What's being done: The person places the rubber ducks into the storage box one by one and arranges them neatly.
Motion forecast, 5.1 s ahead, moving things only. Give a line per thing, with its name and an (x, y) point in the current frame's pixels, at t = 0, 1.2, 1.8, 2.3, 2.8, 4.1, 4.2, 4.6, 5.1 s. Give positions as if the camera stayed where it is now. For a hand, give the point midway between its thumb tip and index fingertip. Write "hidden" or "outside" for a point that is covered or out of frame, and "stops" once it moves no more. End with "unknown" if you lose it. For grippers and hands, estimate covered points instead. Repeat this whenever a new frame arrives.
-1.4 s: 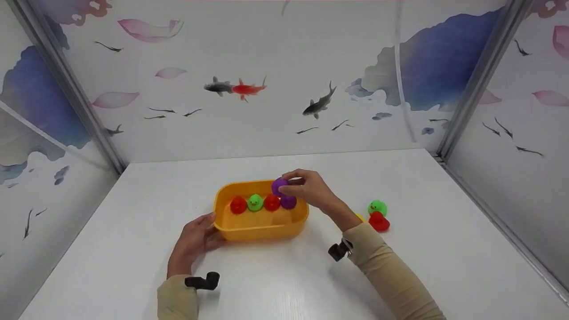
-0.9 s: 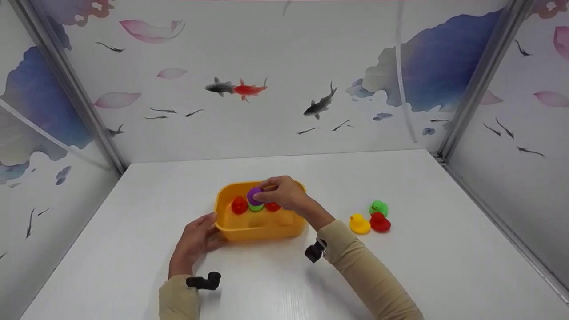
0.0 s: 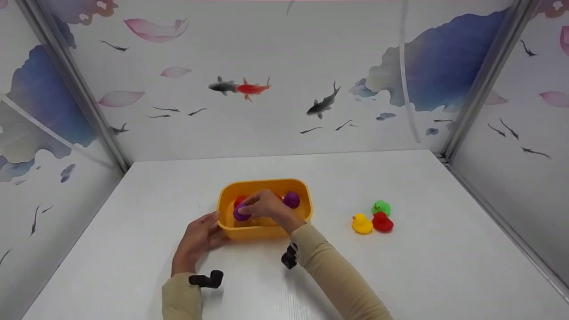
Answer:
right hand: (245, 209) (244, 209) (267, 199) (312, 188) (344, 181) (382, 199) (382, 199) (382, 205) (379, 201)

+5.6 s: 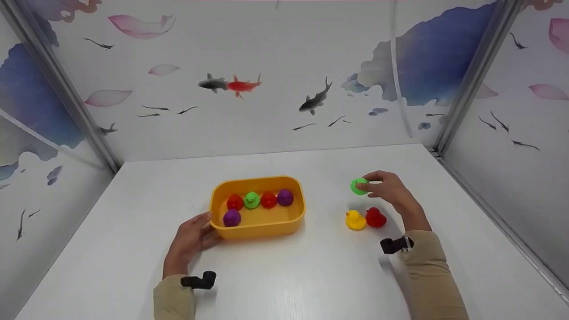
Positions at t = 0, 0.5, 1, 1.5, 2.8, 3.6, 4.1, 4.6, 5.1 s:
green rubber duck: (359, 186) (336, 187) (309, 187) (276, 192) (252, 215) stops
right hand: (362, 183) (339, 183) (311, 184) (280, 190) (254, 212) (265, 205) (307, 199) (342, 194) (356, 198)

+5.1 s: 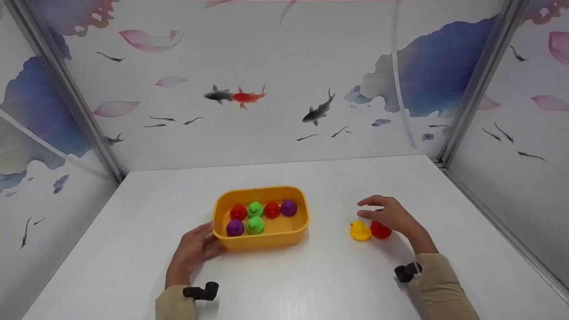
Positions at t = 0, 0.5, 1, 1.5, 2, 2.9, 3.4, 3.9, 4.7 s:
yellow rubber duck: (360, 232) (360, 232) (360, 232) (359, 230) (348, 219) (322, 217) (301, 209) (282, 212) (274, 219)
right hand: (360, 209) (359, 219) (358, 227) (358, 227) (349, 217) (326, 216) (305, 209) (287, 211) (278, 218)

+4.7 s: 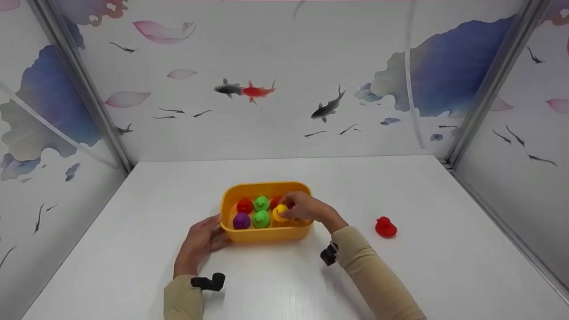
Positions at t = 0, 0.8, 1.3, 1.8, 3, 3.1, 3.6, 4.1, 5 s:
red rubber duck: (386, 228) (386, 228) (386, 228) (386, 228) (386, 228) (386, 228) (388, 228) (389, 227) (358, 209)
right hand: (284, 213) (284, 216) (291, 209) (322, 202) (382, 206) (382, 208) (383, 219) (382, 223) (355, 207)

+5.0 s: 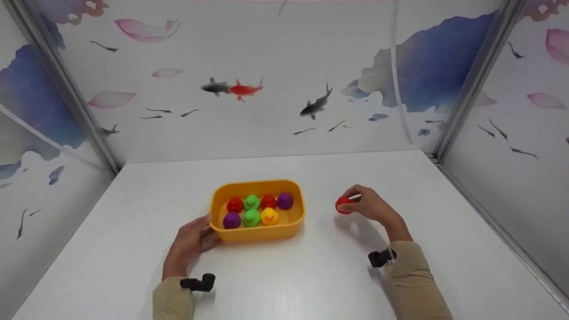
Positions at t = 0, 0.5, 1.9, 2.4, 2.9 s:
red rubber duck: (344, 205) (325, 202) (292, 201) (290, 210) (289, 215)
right hand: (344, 203) (325, 199) (295, 199) (293, 205) (291, 210)

